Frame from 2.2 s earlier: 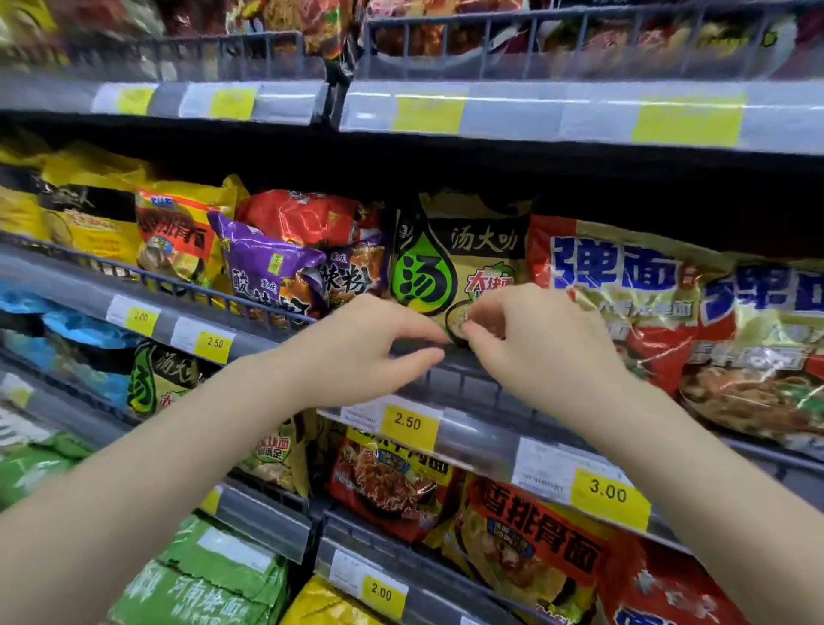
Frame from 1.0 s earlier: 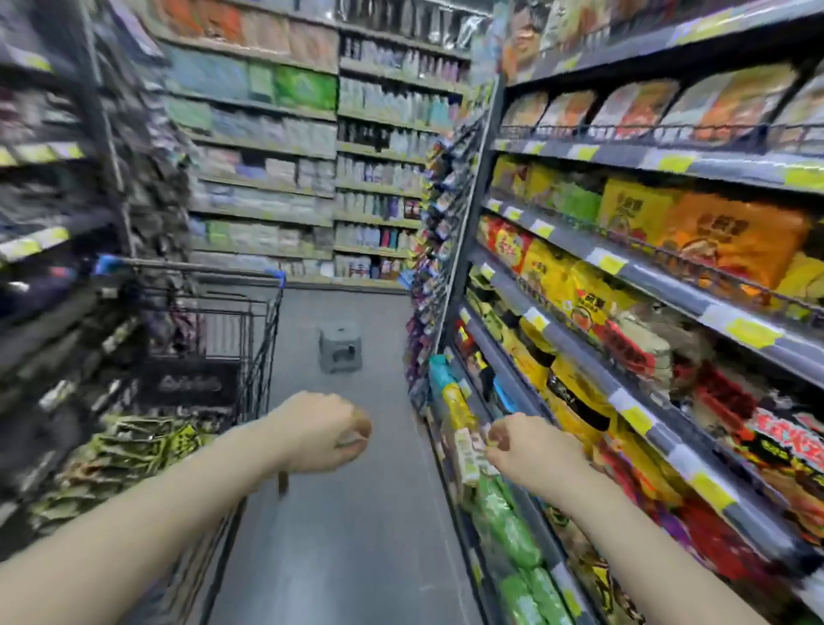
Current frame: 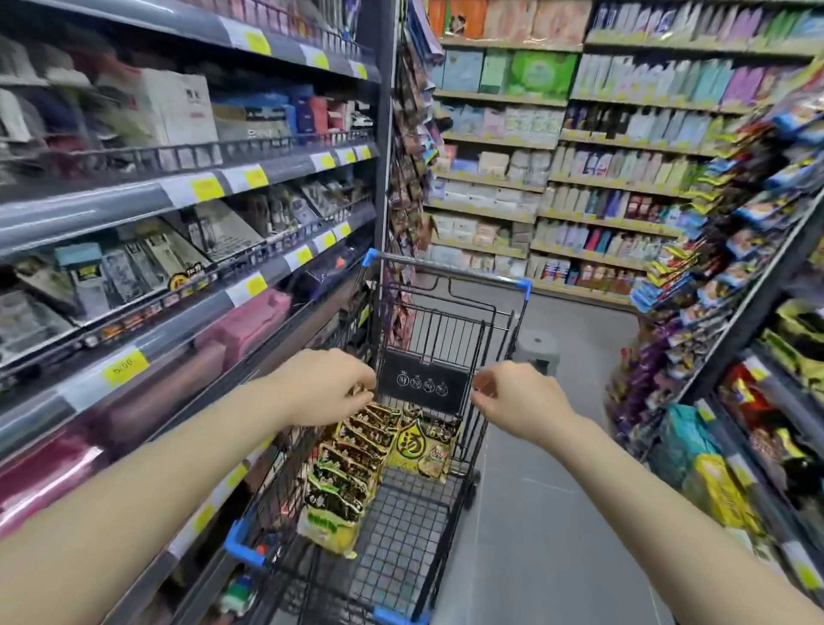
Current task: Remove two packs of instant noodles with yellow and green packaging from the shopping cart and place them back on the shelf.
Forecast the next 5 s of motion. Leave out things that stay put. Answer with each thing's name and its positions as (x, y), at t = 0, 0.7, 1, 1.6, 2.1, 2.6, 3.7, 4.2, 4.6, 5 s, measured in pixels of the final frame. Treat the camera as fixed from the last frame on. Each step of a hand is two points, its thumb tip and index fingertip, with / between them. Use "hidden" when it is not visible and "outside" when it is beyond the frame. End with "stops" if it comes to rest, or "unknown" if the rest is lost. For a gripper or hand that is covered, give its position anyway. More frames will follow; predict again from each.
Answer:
gold noodle pack with yellow drop logo: (422, 445) (422, 445) (422, 445) (421, 446) (421, 452) (438, 423) (452, 400) (453, 400) (452, 399) (472, 349)
gold noodle pack with green drop logo: hidden hidden hidden (406, 382) (406, 382) (406, 382) (419, 405) (422, 417) (417, 397) (420, 321)
left hand: (374, 388)/(381, 383) (377, 349)/(380, 353) (387, 377)/(391, 381) (391, 401)/(399, 402) (385, 404)/(391, 412) (399, 415)/(403, 407) (420, 440)/(410, 430) (421, 444)/(422, 434) (424, 424)/(425, 421) (416, 346)/(408, 345)
right hand: (471, 385)/(470, 382) (446, 356)/(448, 358) (438, 400)/(442, 402) (435, 447)/(458, 444) (429, 455)/(438, 452) (447, 414)/(456, 417) (461, 396)/(469, 394) (461, 396)/(470, 399) (463, 395)/(470, 395) (487, 347)/(492, 345)

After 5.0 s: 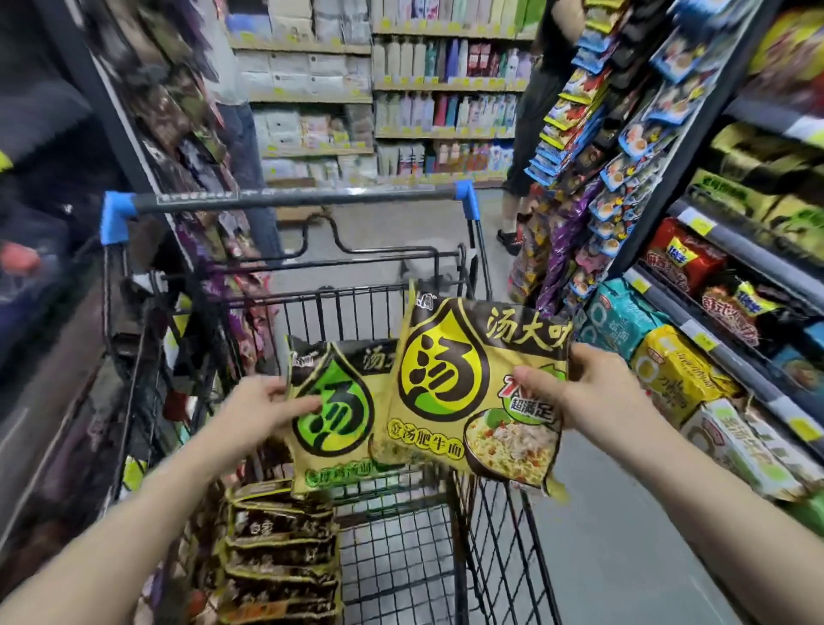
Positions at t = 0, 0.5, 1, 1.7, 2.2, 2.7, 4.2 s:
gold noodle pack with green drop logo: (348, 415) hidden hidden hidden hidden hidden outside
left hand: (324, 400)/(307, 411) (538, 197)/(445, 236) unknown

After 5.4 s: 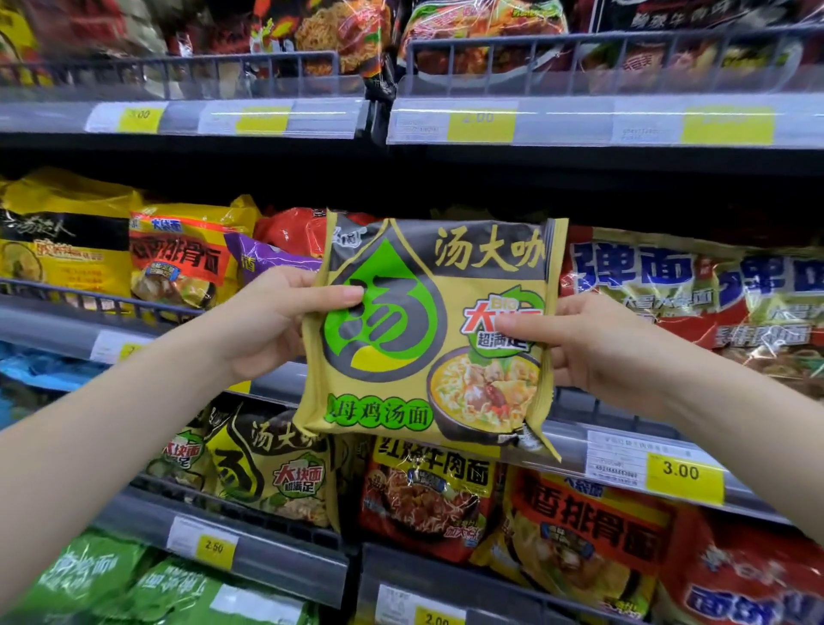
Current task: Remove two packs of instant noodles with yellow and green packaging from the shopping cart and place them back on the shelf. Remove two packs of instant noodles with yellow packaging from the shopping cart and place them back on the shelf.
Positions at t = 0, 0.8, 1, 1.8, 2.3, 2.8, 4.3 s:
gold noodle pack with green drop logo: (435, 332) (520, 253) (496, 262) (472, 299) (467, 301) (467, 280) hidden
left hand: (365, 312)/(382, 307) (364, 371)/(391, 329) (374, 374)/(393, 330) (378, 379)/(394, 330) (372, 382)/(393, 331) (335, 393)/(356, 345) unknown
right hand: (500, 324)/(484, 335) (560, 259)/(553, 261) (528, 265)/(535, 263) (487, 305)/(532, 303) (510, 319)/(564, 224) (380, 337)/(378, 305) unknown

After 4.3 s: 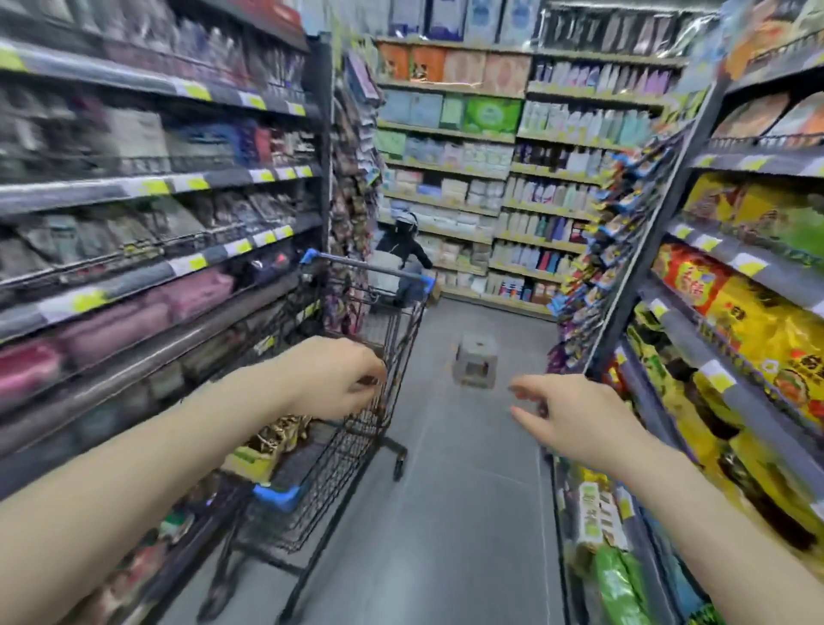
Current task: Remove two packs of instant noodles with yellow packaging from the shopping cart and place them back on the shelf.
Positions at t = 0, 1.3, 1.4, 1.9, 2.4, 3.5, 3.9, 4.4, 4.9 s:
yellow-green noodle pack with black top: hidden (247, 441) (247, 441) (247, 441) (247, 440) (277, 403) (296, 406) (297, 407) (302, 399)
yellow-green noodle pack with black top: hidden (256, 420) (256, 420) (256, 420) (256, 420) (256, 420) (261, 438) (265, 447) (262, 432)
left hand: (381, 385)/(388, 376) (187, 332)/(207, 343) (192, 334)/(207, 348) (217, 377)/(224, 389) (210, 418)/(205, 425) (229, 415)/(225, 425) (248, 446)/(253, 444) (254, 453)/(243, 440) (258, 430)/(257, 422)
right hand: (503, 398)/(496, 371) (266, 344)/(274, 341) (265, 348)/(273, 349) (272, 405)/(278, 405) (262, 448)/(275, 434) (289, 411)/(290, 409) (314, 409)/(311, 410) (315, 411)/(315, 411) (319, 401)/(318, 404)

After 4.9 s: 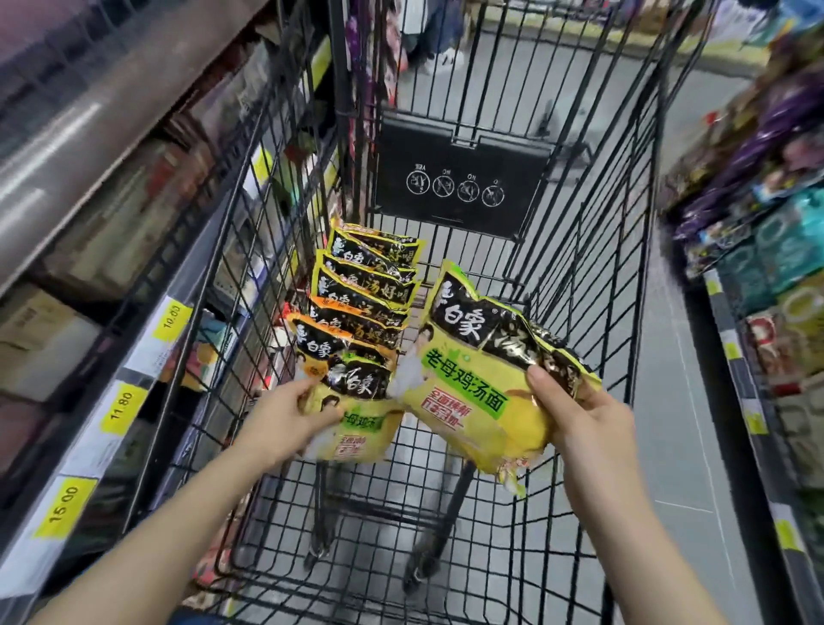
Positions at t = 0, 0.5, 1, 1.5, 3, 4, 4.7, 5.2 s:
yellow-green noodle pack with black top: (350, 410) outside hidden hidden hidden hidden hidden hidden

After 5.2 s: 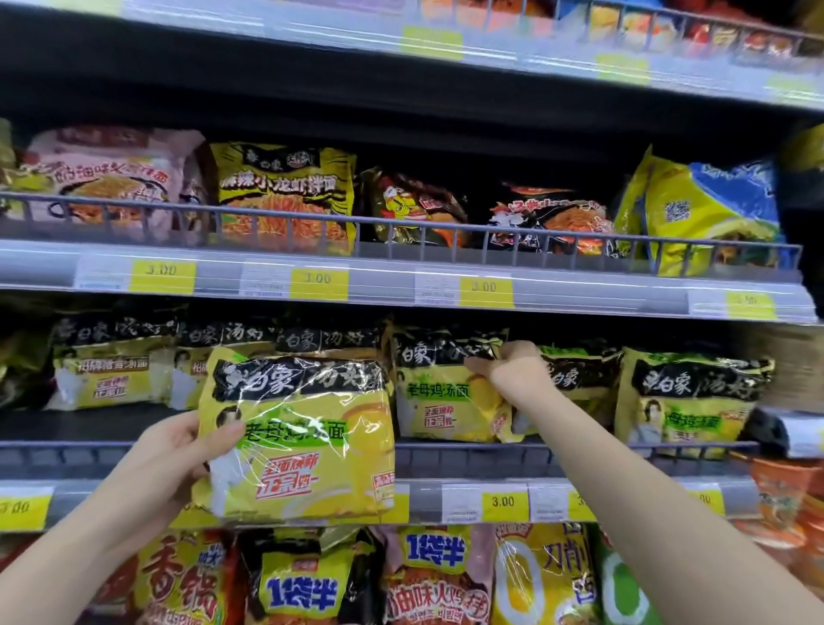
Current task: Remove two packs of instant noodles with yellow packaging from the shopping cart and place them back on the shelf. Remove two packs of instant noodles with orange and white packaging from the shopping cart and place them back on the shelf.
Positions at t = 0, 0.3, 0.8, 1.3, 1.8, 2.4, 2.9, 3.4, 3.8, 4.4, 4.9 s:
yellow-green noodle pack with black top: (451, 387) (451, 386) (447, 381) (445, 335) (445, 335) (445, 335) (445, 335) hidden hidden hidden hidden
yellow-green noodle pack with black top: (299, 438) (307, 436) (341, 410) (398, 392) (441, 381) (447, 394) (450, 395) (453, 345) (453, 345) hidden hidden
left hand: (250, 432)/(258, 433) (259, 438)/(271, 429) (294, 405)/(305, 406) (312, 350)/(345, 404) (313, 492)/(338, 417) (322, 493)/(342, 423) (321, 496)/(342, 419) (297, 456)/(330, 416) (77, 400)/(95, 386) unknown
right hand: (462, 355)/(490, 352) (473, 376)/(492, 342) (462, 356)/(466, 315) (429, 385)/(429, 391) (466, 373)/(497, 365) (468, 392)/(504, 388) (510, 389)/(520, 387) (413, 417)/(406, 399) (204, 409)/(202, 395) unknown

